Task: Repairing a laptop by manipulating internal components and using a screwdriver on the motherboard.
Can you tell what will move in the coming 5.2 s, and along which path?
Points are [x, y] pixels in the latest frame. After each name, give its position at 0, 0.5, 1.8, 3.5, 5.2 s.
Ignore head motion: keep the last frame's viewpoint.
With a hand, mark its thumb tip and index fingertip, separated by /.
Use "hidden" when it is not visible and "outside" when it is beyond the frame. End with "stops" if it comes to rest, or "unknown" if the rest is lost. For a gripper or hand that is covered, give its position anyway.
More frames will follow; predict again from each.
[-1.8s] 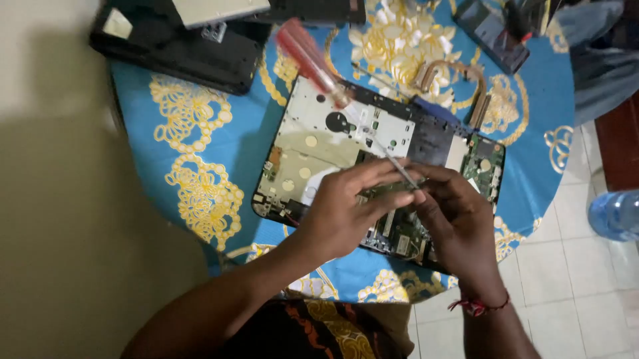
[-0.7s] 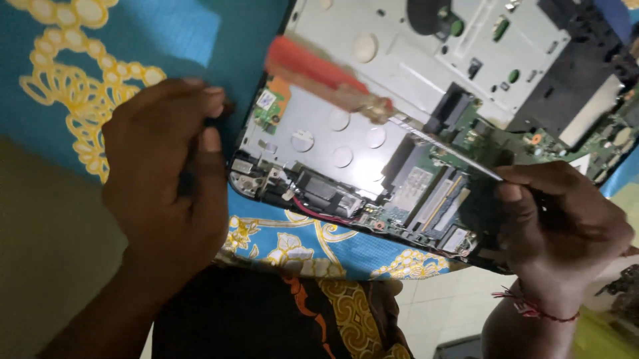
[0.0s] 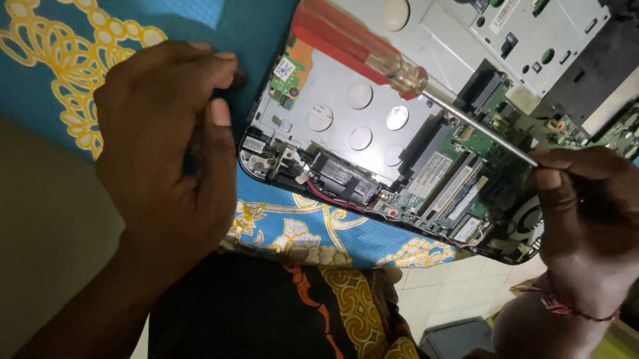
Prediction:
red-handled long screwdriver: [424, 91] [431, 95] [539, 95] outside [547, 138]
left hand: [224, 109]/[233, 69] [233, 110]/[246, 74] [388, 176]/[446, 128] [390, 85]/[415, 74] [447, 99]/[423, 107]
right hand: [544, 166]/[546, 156] [535, 176]/[529, 168] [579, 178]/[579, 181] outside [563, 190]/[582, 185]

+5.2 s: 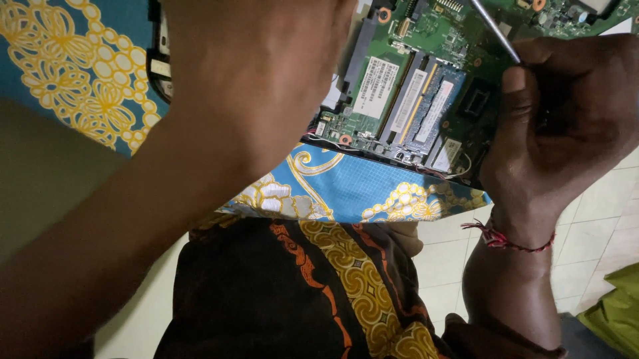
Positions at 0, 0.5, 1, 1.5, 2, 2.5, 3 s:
red-handled long screwdriver: [481, 10] [489, 1] outside outside outside outside outside
right hand: [518, 67]/[534, 51] [518, 47]/[537, 46] [532, 45]/[545, 43] outside outside [610, 142]/[607, 133] [600, 144]/[592, 134]

